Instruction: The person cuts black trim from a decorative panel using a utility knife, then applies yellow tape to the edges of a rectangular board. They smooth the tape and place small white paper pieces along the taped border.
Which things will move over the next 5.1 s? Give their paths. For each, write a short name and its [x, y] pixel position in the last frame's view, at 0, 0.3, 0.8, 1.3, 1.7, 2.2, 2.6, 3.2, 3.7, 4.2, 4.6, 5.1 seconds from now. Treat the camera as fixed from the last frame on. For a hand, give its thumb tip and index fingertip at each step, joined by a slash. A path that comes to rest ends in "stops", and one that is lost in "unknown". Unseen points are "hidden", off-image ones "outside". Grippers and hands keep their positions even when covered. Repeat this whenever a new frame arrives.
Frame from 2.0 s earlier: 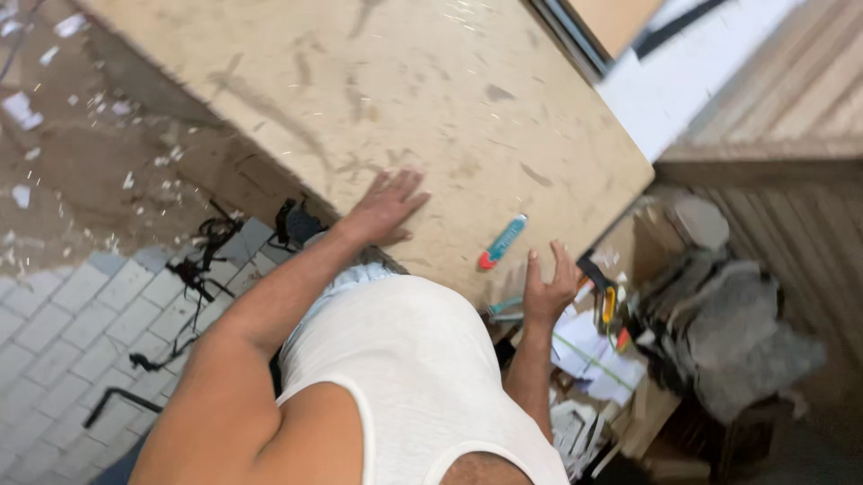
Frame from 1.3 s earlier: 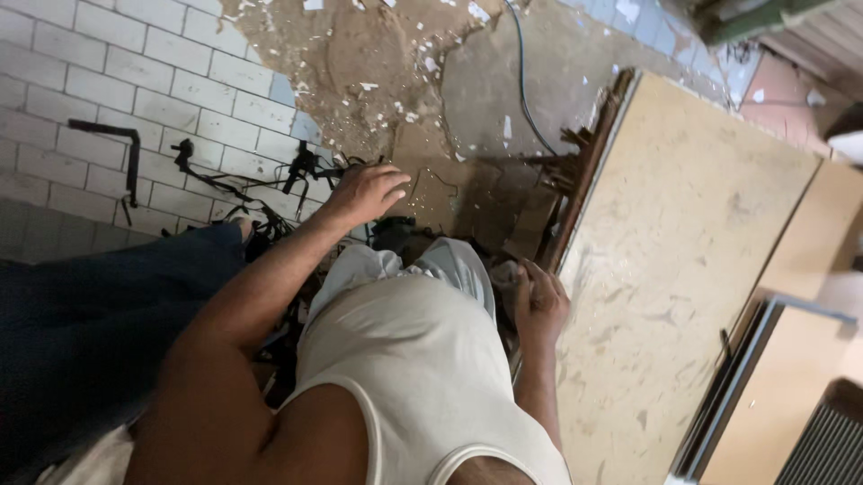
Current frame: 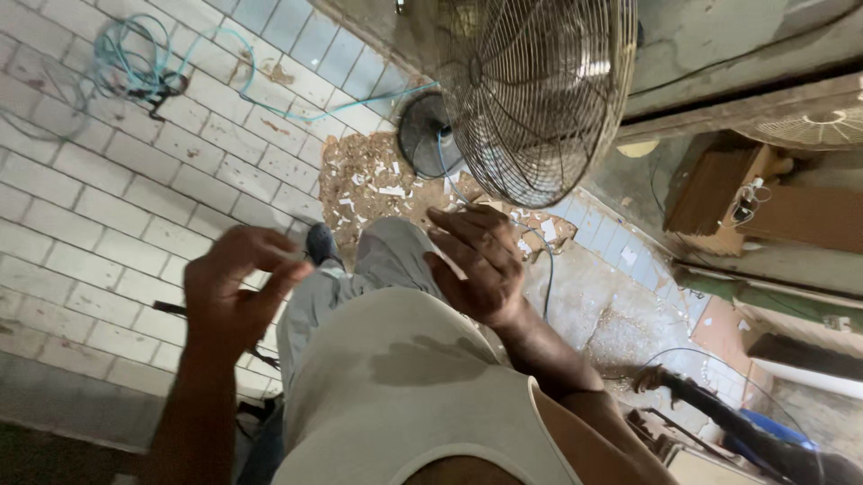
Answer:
left hand: [309, 262]/[297, 262] outside outside outside outside outside outside outside outside outside outside outside
right hand: [428, 250]/[436, 232] [462, 39]/[476, 12] outside outside outside outside outside outside outside outside outside [347, 19]/[394, 45]

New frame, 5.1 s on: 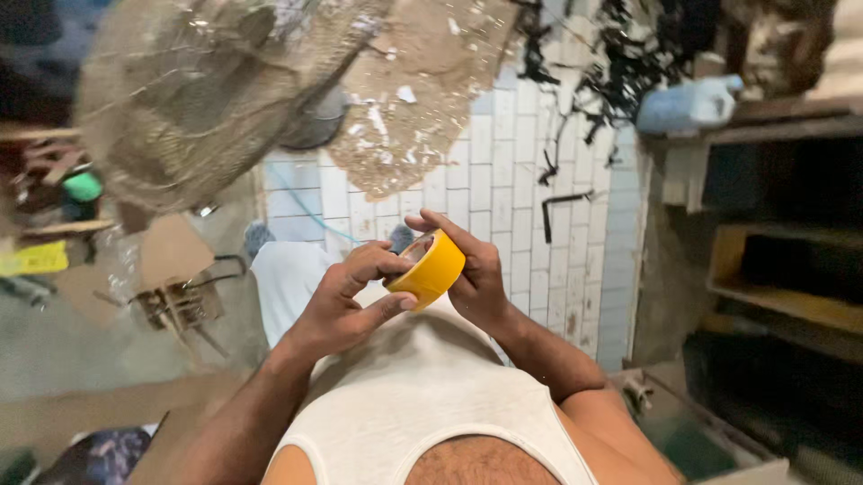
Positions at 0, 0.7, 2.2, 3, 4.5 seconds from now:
yellow tape roll: [426, 269] [625, 202] [422, 170] [349, 305] [414, 191]
pedestal fan: [216, 88] [216, 88] [257, 69] [202, 121] [276, 112]
left hand: [411, 310]/[412, 276] [613, 210]/[598, 216] [426, 219]/[404, 216] [362, 341]/[349, 337] [429, 199]/[399, 200]
right hand: [430, 253]/[425, 211] [613, 202]/[620, 175] outside [279, 155]/[235, 130] [347, 56]/outside

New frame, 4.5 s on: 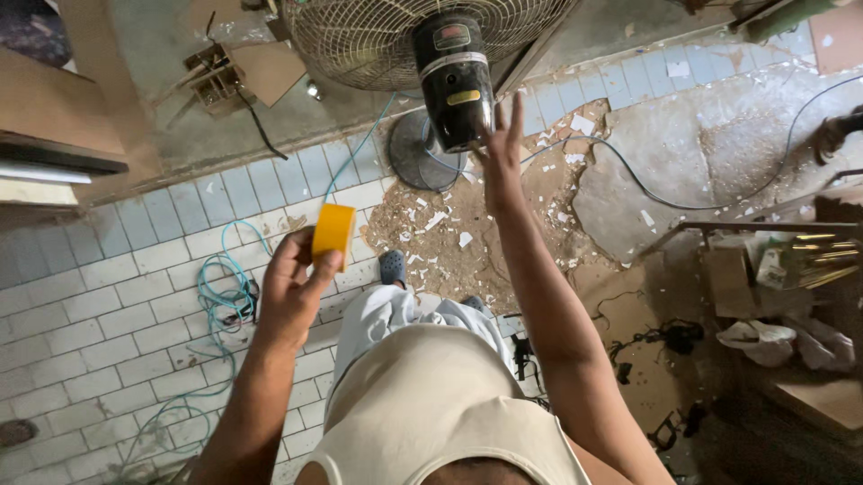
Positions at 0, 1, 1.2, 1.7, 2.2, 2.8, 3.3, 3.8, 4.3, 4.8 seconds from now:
yellow tape roll: [333, 237] [837, 454] outside outside outside outside outside outside outside outside
left hand: [335, 258]/[330, 232] [784, 463]/[828, 462] [838, 478]/outside outside outside outside outside outside outside outside
right hand: [447, 162]/[477, 103] [822, 476]/outside [857, 482]/outside outside outside outside outside outside outside outside

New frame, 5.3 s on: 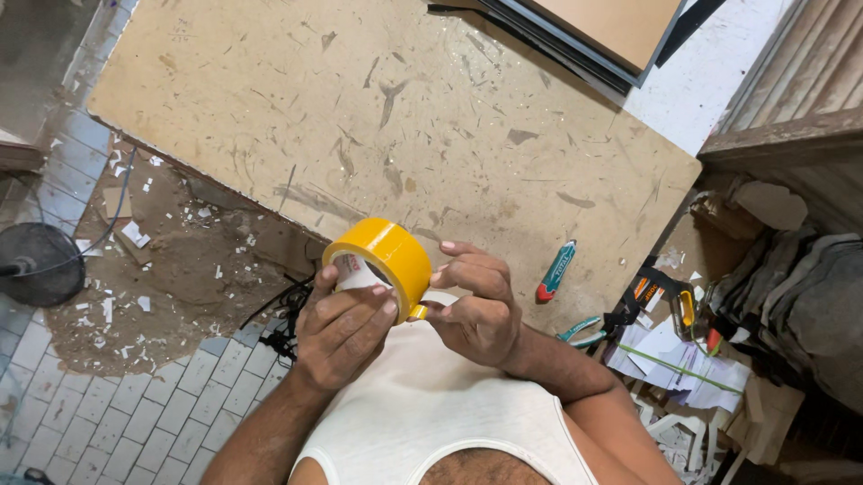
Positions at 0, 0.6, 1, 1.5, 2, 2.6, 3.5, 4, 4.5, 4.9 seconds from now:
yellow tape roll: [378, 268] [343, 277] [345, 283] [345, 277] [334, 266] [331, 268] [369, 282] [357, 280] [335, 271] [312, 280]
grey-framed rectangular board: [607, 27] [607, 27] [607, 27] [607, 27] [607, 27] [607, 27] [607, 27] [622, 29] outside [491, 32]
left hand: [389, 305]/[392, 305] [367, 317]/[367, 312] [374, 322]/[371, 318] [369, 310]/[360, 311] [374, 304]/[346, 292] [373, 306]/[348, 284] [391, 283]/[389, 267] [369, 279]/[369, 271] [345, 262]/[342, 259] [321, 271]/[323, 268]
right hand: [412, 308]/[452, 306] [384, 312]/[413, 313] [400, 289]/[404, 278] [402, 299]/[403, 293] [388, 321]/[391, 314] [365, 306]/[383, 277] [412, 257]/[427, 243] [595, 77]/[633, 69] [600, 72]/[597, 88] [519, 129]/[513, 122]

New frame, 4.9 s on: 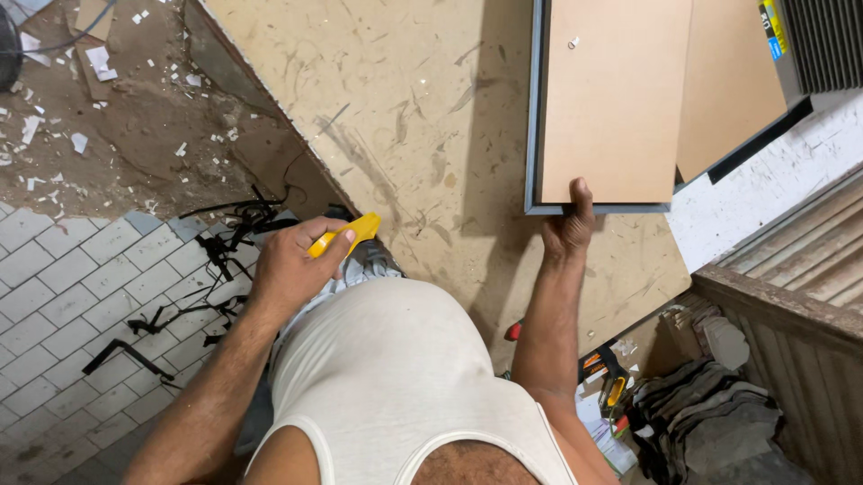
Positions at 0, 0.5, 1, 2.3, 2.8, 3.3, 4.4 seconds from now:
yellow tape roll: [334, 238] [254, 255] [260, 298] [345, 289] [344, 281] [343, 280] [350, 276]
grey-framed rectangular board: [610, 88] [399, 121] [357, 152] [367, 180] stops
teal and red utility knife: [515, 330] [515, 330] [515, 330] [515, 330] [515, 330] [515, 330] [534, 317]
left hand: [349, 235]/[347, 231] [266, 250]/[273, 247] [274, 293]/[279, 287] [352, 293]/[354, 275] [359, 272]/[355, 268] [359, 269]/[355, 267] [364, 262]/[361, 259]
right hand: [580, 185]/[574, 173] [445, 251]/[444, 228] [395, 251]/[409, 263] [474, 216]/[476, 213] [468, 211]/[469, 205] [466, 209]/[468, 204] [544, 287]/[587, 287]

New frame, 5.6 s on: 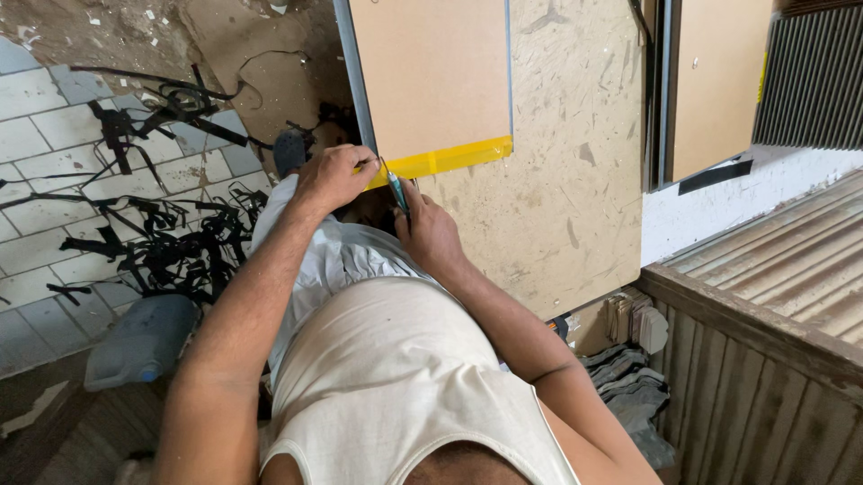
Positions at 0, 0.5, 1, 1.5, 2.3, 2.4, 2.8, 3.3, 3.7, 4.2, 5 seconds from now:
yellow tape roll: [365, 172] [365, 173] [288, 194] [384, 107] [372, 116] [372, 117] [375, 119] [420, 150] [424, 163] [468, 210] outside
grey-framed rectangular board: [431, 73] [431, 73] [431, 73] [431, 73] [431, 73] [431, 73] [435, 51] [447, 50] [437, 51] [445, 41] [445, 41]
teal and red utility knife: [398, 191] [407, 227] [545, 202] stops
left hand: [375, 162]/[372, 162] [372, 164]/[370, 164] [303, 179]/[290, 163] [418, 167]/[415, 126] [378, 176]/[400, 139] [380, 175]/[402, 138] [385, 174]/[406, 139] [434, 190]/[447, 165] [436, 192]/[451, 175] [462, 222]/[480, 209] outside
right hand: [399, 212]/[404, 177] [408, 237]/[409, 218] [511, 180]/[525, 161] [447, 160]/[434, 134] [415, 173]/[410, 149] [416, 169]/[405, 148] [541, 138]/[552, 123] [455, 199]/[456, 184] [517, 213]/[537, 198] [485, 231]/[512, 220] [422, 251]/[421, 252]

